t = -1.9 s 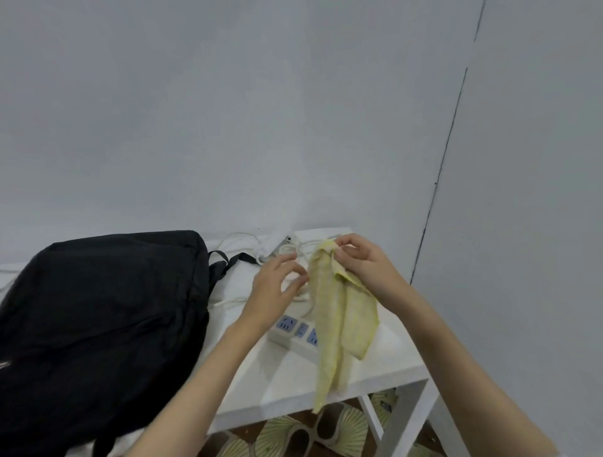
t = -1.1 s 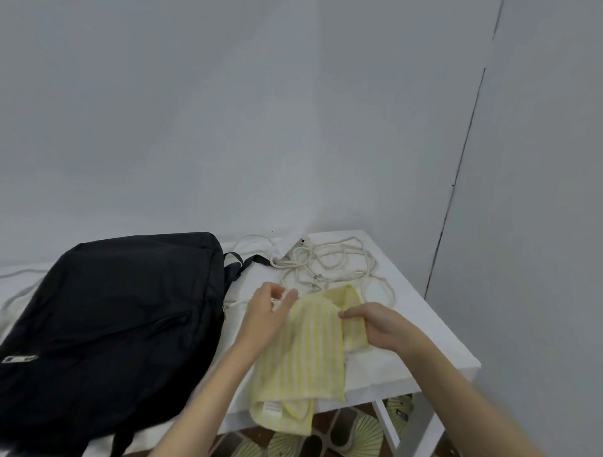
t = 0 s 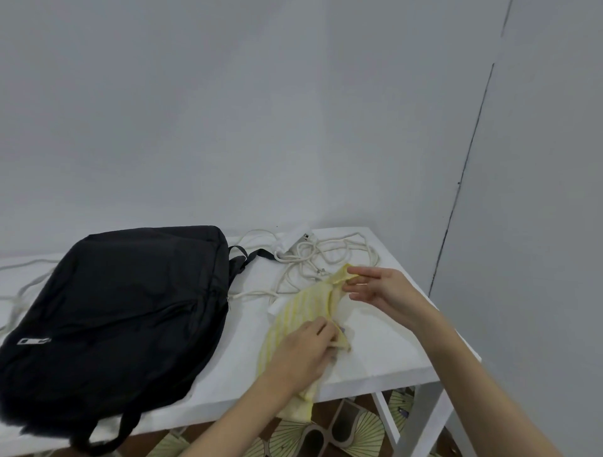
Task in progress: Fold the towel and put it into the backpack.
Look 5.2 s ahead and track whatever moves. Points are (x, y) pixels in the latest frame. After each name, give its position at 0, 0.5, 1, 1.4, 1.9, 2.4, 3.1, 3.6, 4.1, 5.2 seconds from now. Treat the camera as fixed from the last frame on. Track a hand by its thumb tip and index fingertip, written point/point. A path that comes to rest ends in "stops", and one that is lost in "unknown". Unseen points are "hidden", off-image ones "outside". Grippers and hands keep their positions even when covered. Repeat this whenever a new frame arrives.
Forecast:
yellow striped towel: (300, 320) (307, 324) (267, 292) (297, 256) (291, 301) (296, 292) (328, 245) (340, 251) (343, 255) (354, 308)
left hand: (337, 356)/(334, 339) (275, 252)/(272, 253) (210, 191)/(222, 194) (182, 181)/(190, 179) (291, 225)/(290, 224) (287, 223)/(278, 218) (306, 253)/(288, 245) (321, 273)/(321, 266) (319, 284)/(304, 277) (310, 314)/(311, 308)
right hand: (360, 292)/(346, 275) (337, 285)/(321, 260) (344, 321)/(363, 324) (382, 193)/(373, 193) (300, 235)/(302, 231) (297, 212)/(306, 209) (319, 164)/(326, 162) (338, 171)/(344, 172) (351, 170)/(357, 169) (407, 273)/(398, 265)

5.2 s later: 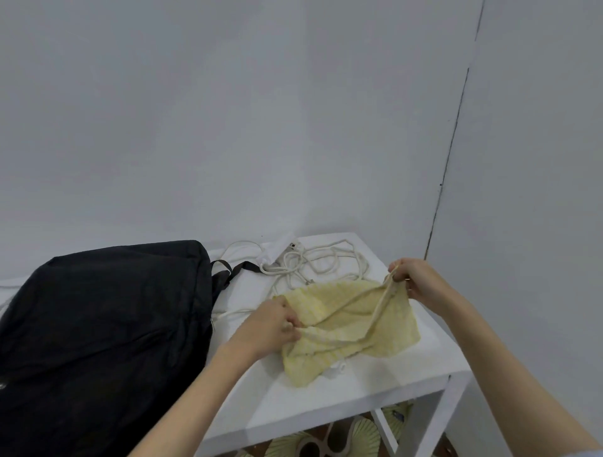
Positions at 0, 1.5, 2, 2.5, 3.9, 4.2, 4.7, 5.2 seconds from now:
yellow striped towel: (347, 322) (313, 269) (309, 306) (312, 294) (317, 310) (317, 346) (321, 359) (321, 351)
left hand: (301, 332)/(302, 325) (227, 217)/(231, 214) (287, 240)/(283, 239) (272, 250)/(263, 232) (295, 333)/(295, 320) (304, 385)/(309, 374) (296, 341)/(280, 362) (295, 324)/(284, 336)
right hand: (399, 282)/(390, 275) (389, 217)/(386, 213) (292, 243)/(297, 233) (311, 247)/(309, 230) (343, 297)/(333, 292) (352, 359)/(337, 356) (347, 336)/(338, 340) (343, 325)/(352, 340)

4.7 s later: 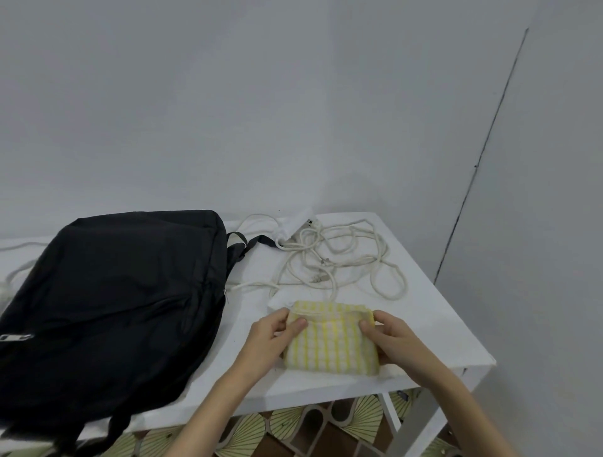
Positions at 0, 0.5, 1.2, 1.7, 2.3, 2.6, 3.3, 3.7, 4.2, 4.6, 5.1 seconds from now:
yellow striped towel: (332, 339) (332, 331) (318, 298) (256, 279) (186, 283) (141, 266) (111, 260) (14, 277) (113, 284) (89, 333) (92, 298)
black backpack: (115, 318) (115, 318) (115, 318) (115, 318) (115, 318) (115, 318) (115, 318) (111, 320) (131, 322) (139, 317) (133, 310)
left hand: (307, 319)/(290, 338) (307, 302)/(295, 312) (292, 272)/(283, 263) (248, 294)/(243, 256) (178, 269)/(185, 260) (132, 256)/(140, 231) outside/(32, 313) (37, 277)/(31, 277) (74, 297)/(63, 266) (61, 259)/(62, 234) (55, 254)/(57, 231)
right hand: (360, 319)/(350, 322) (356, 307)/(364, 323) (314, 275)/(316, 270) (271, 279)/(266, 249) (193, 280)/(204, 278) (140, 270)/(164, 256) (110, 260)/(119, 257) (29, 266)/(20, 257) (111, 287)/(123, 281) (82, 321)/(101, 322) (103, 271)/(115, 274)

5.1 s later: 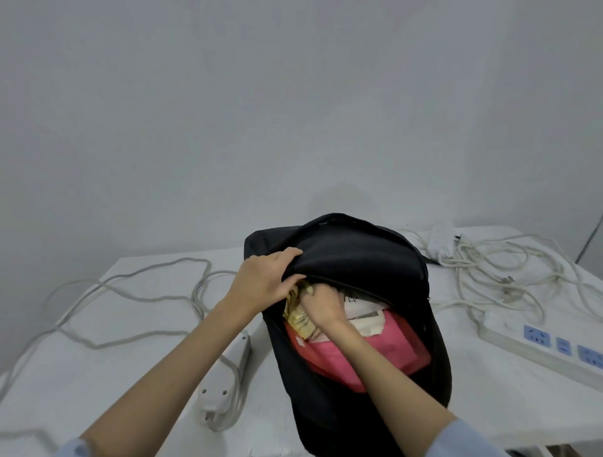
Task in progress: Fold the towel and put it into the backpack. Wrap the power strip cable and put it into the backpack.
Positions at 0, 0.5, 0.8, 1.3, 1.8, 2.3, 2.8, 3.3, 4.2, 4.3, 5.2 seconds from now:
black backpack: (351, 330) (349, 331) (354, 325) (343, 330) (342, 335) (337, 336) (317, 208) (313, 188) (303, 185) stops
short white power strip with blue sockets and cable: (225, 373) (225, 373) (225, 373) (225, 373) (225, 373) (225, 373) (225, 373) (225, 373) (225, 373) (225, 373) (219, 349)
left hand: (305, 273)/(299, 249) (301, 269)/(296, 248) (304, 267)/(299, 246) (300, 294)/(280, 232) (315, 374)/(273, 295) (306, 345)/(238, 310) (234, 194)/(236, 194) (277, 217)/(252, 213) (235, 252)/(234, 247) (221, 280)/(222, 277) (216, 308)/(223, 299)
right hand: (306, 289)/(306, 291) (320, 340)/(292, 291) (297, 329)/(295, 305) (334, 327)/(309, 324) (409, 308)/(432, 332) (405, 318)/(413, 350) (390, 163)/(374, 183) (346, 209)/(382, 211) (315, 265)/(339, 235) (294, 302)/(302, 271) (232, 339)/(240, 312)

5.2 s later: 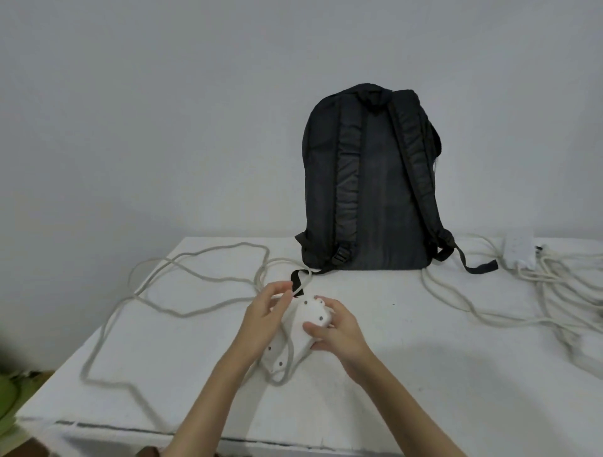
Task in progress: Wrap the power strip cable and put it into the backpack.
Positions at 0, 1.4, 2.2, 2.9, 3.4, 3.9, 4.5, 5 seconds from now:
short white power strip with blue sockets and cable: (296, 335) (337, 194) (348, 210) (412, 191) (394, 205) (405, 207) (386, 192) (398, 193)
left hand: (291, 294)/(297, 286) (318, 236)/(327, 237) (280, 220)/(327, 235) (365, 197)/(361, 183) (335, 219)/(348, 213) (372, 232)/(363, 216) (361, 219)/(333, 200) (374, 211)/(352, 194)
right hand: (304, 326)/(310, 300) (342, 269)/(334, 256) (416, 177)/(406, 176) (383, 216)/(379, 223) (397, 271)/(395, 273) (405, 216)/(402, 221) (393, 218)/(389, 223) (436, 233)/(420, 241)

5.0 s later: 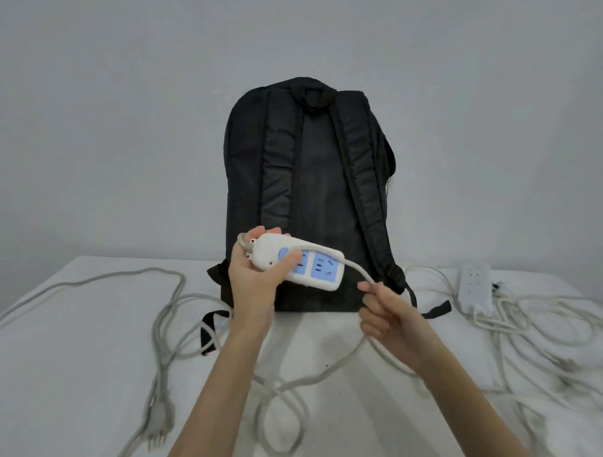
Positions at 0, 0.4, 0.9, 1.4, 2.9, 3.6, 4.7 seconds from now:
short white power strip with blue sockets and cable: (298, 262) (343, 284) (278, 254) (295, 277) (273, 294) (221, 246) (279, 273)
left hand: (298, 253)/(269, 227) (320, 261)/(322, 243) (259, 242)/(246, 234) (297, 264)/(278, 247) (273, 291)/(268, 263) (200, 245)/(201, 238) (301, 290)/(263, 241)
right hand: (376, 292)/(358, 295) (353, 223)/(357, 239) (282, 302)/(285, 324) (323, 268)/(336, 280) (405, 238)/(411, 245) (338, 364)/(308, 358) (340, 203)/(341, 209)

